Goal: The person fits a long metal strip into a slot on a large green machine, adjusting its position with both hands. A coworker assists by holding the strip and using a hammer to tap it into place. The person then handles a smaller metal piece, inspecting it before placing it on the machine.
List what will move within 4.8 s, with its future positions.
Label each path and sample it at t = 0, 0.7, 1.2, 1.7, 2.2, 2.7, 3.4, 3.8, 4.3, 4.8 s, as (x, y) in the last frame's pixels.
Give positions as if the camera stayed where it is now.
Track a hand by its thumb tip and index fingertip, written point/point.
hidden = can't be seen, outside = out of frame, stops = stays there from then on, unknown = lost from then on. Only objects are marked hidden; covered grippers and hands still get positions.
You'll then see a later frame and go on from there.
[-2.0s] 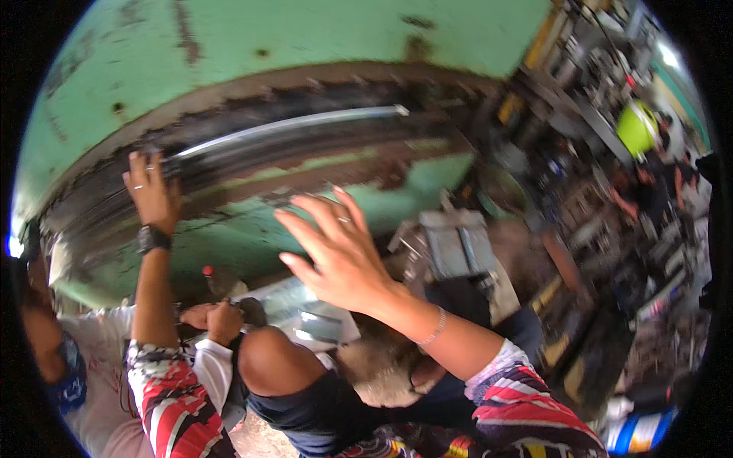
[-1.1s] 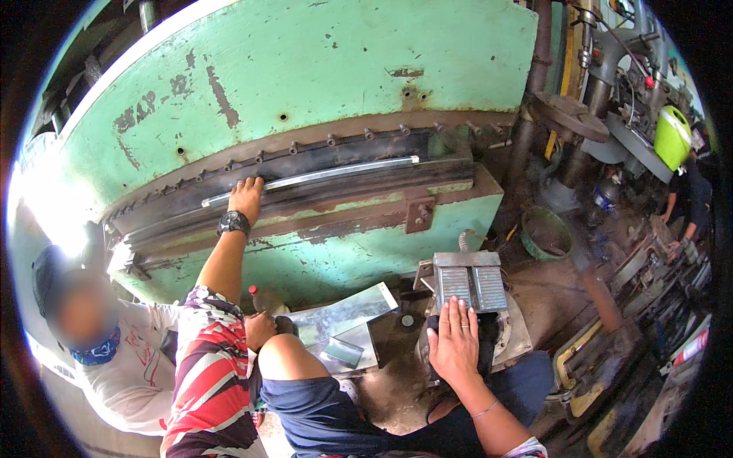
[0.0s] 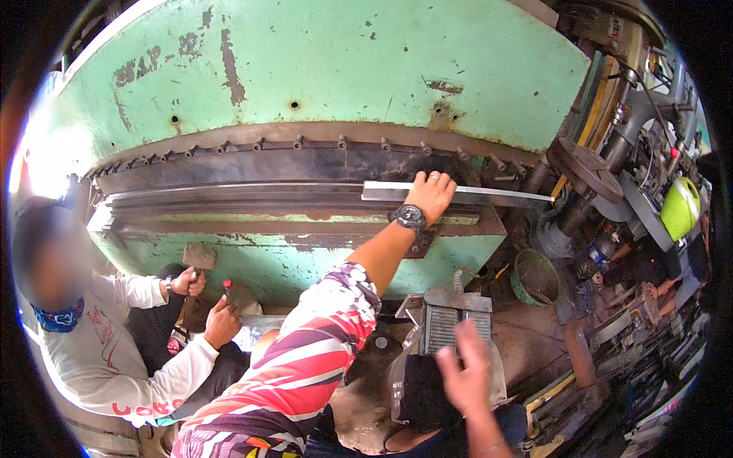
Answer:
long galvanized metal channel strip: (467, 192) (498, 189) (507, 188) (509, 189) (508, 188) (510, 190) (499, 191) (499, 183) (507, 192) (510, 191)
left hand: (442, 197)/(447, 186) (489, 192)/(491, 180) (493, 194)/(498, 176) (495, 196)/(499, 177) (499, 190)/(498, 183) (499, 188)/(496, 184) (488, 189)/(484, 185) (487, 186)/(484, 183) (496, 189)/(492, 185) (497, 189)/(494, 183)
right hand: (445, 349)/(461, 324) (525, 182)/(508, 193) (530, 179)/(515, 192) (533, 182)/(518, 191) (533, 181)/(518, 190) (536, 184)/(521, 195) (512, 233)/(514, 227) (481, 357)/(494, 346) (483, 362)/(493, 352) (485, 362)/(495, 352)

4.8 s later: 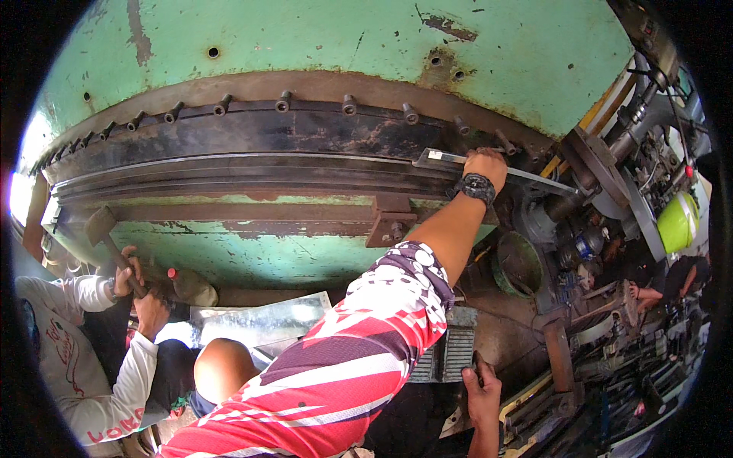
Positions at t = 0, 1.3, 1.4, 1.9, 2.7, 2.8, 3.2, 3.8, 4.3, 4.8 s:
left hand: (494, 168)/(490, 160) (494, 172)/(487, 163) (494, 172)/(488, 162) (495, 170)/(489, 161) (481, 175)/(480, 158) (477, 174)/(475, 157) (468, 174)/(469, 153) (469, 175)/(469, 160) (467, 178)/(468, 156) (461, 163)/(459, 157)
right hand: (465, 370)/(476, 357) (463, 372)/(473, 358) (462, 372)/(474, 359) (463, 369)/(474, 356) (506, 223)/(516, 187) (493, 201)/(501, 163) (470, 180)/(476, 156) (473, 182)/(479, 158) (474, 184)/(484, 151) (396, 400)/(407, 372)

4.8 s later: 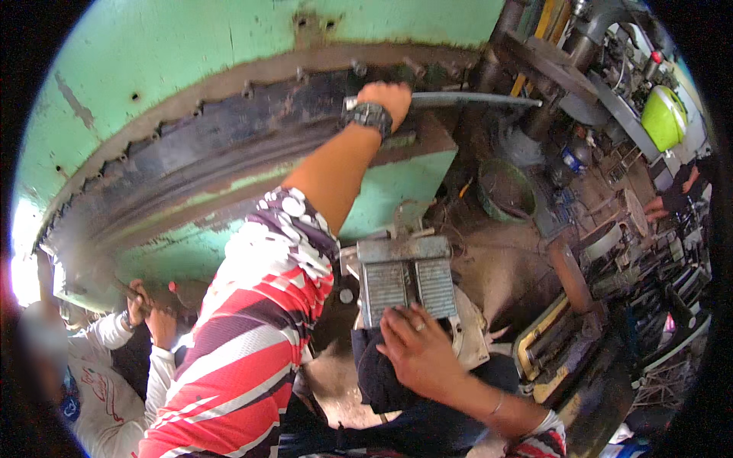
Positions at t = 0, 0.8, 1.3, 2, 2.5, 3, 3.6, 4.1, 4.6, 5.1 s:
long galvanized metal channel strip: (449, 98) (487, 154) (380, 244) (200, 270) (122, 311) (152, 302) (165, 288) (241, 229) (241, 216) (237, 219)
left hand: (399, 103)/(396, 99) (431, 143)/(433, 137) (274, 254)/(277, 234) (106, 310)/(115, 262) (77, 323)/(80, 286) (103, 316)/(104, 289) (115, 301)/(116, 276) (167, 241)/(188, 242) (172, 227)/(195, 230) (172, 230)/(189, 228)
right hand: (386, 348)/(388, 317) (378, 348)/(381, 321) (450, 255)/(428, 234) (294, 242)/(281, 230) (217, 276)/(218, 293) (128, 336)/(95, 322) (188, 303)/(136, 252) (270, 236)/(232, 204) (271, 225)/(231, 193) (276, 229)/(234, 198)

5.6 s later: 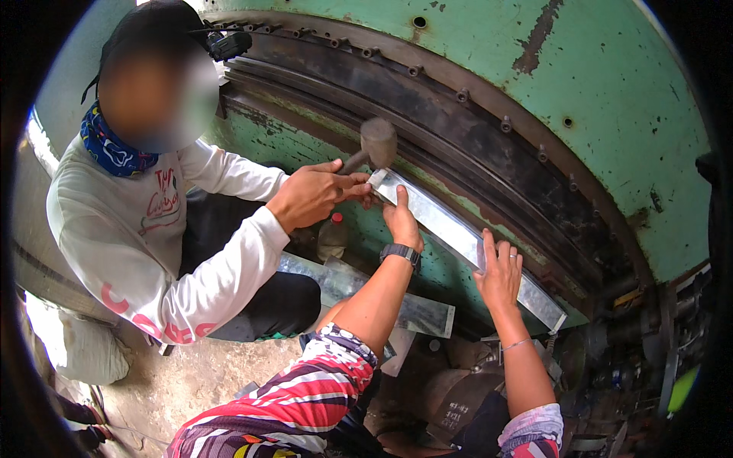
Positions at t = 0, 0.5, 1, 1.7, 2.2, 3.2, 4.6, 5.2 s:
long galvanized metal channel strip: (467, 243) (467, 242) (473, 244) (479, 244) (474, 250) (501, 253) (487, 256) (477, 259)
left hand: (400, 185)/(396, 187) (399, 186)/(397, 190) (413, 192)/(409, 191) (431, 196)/(432, 179) (417, 193)/(420, 188) (443, 206)/(436, 197) (417, 203)/(412, 202) (414, 206)/(409, 210)
right hand: (480, 273)/(488, 231) (479, 274)/(488, 231) (491, 276)/(496, 233) (498, 287)/(510, 238) (496, 285)/(501, 242) (527, 282)/(525, 264) (502, 276)/(497, 255) (491, 279)/(485, 259)

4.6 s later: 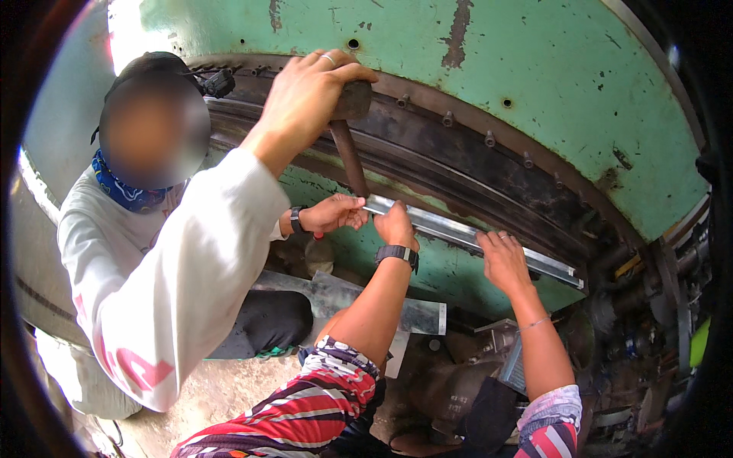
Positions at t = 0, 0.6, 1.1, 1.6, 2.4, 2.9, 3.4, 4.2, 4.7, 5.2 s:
long galvanized metal channel strip: (472, 237) (463, 243) (462, 246) (461, 247) (460, 248) (441, 236) (349, 233) (452, 288) (440, 310) (439, 329)
small bent sheet metal piece: hidden hidden hidden hidden hidden (382, 348) (382, 348) (423, 368) (452, 380) (486, 315)
left hand: (401, 200)/(397, 201) (398, 202)/(395, 209) (395, 208)/(392, 209) (391, 207)/(386, 209) (393, 208)/(389, 209) (383, 189)/(380, 185) (309, 200)/(321, 180) (453, 295)/(465, 274) (438, 319)/(446, 301) (441, 337)/(447, 316)
right hand: (489, 253)/(481, 235) (480, 260)/(471, 242) (477, 261)/(469, 247) (475, 262)/(466, 248) (473, 265)/(466, 248) (468, 260)/(461, 243) (387, 292)/(397, 271) (359, 352)/(369, 340) (425, 397)/(458, 364) (457, 331)/(497, 302)

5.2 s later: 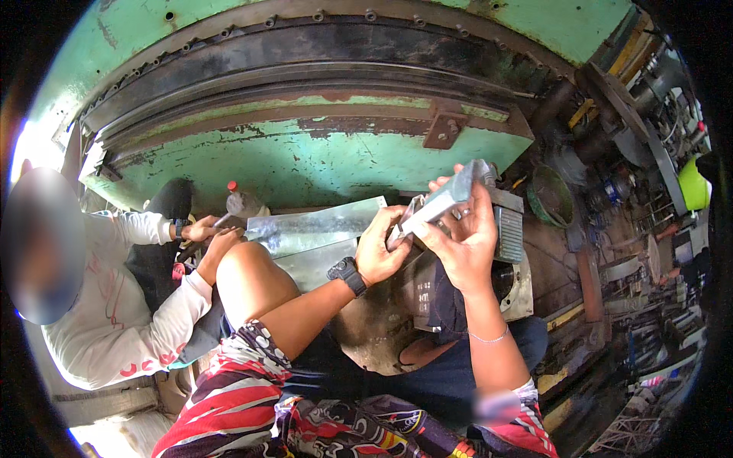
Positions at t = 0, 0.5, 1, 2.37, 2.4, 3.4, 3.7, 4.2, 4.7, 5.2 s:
long galvanized metal channel strip: (401, 229) (400, 213) (397, 214) (398, 238) (399, 239) (399, 238) (400, 233) (398, 230) stops
small bent sheet metal piece: (450, 195) (436, 182) (426, 181) (423, 211) (426, 213) (439, 229) (438, 226) (434, 224) stops
left hand: (407, 237)/(405, 210) (411, 230)/(395, 197) (412, 232)/(403, 205) (401, 249)/(390, 227) (401, 249)/(390, 227) (401, 244)/(385, 222) (400, 241)/(386, 223) (397, 240)/(383, 223) (391, 238)/(379, 220) (389, 236)/(379, 219)
right hand: (417, 229)/(458, 174) (395, 225)/(434, 173) (427, 215)/(428, 183) (435, 247)/(439, 223) (435, 249)/(439, 224) (427, 254)/(427, 233) (426, 256)/(428, 229) (422, 255)/(426, 244) (417, 255)/(421, 242) (416, 253)/(420, 239)

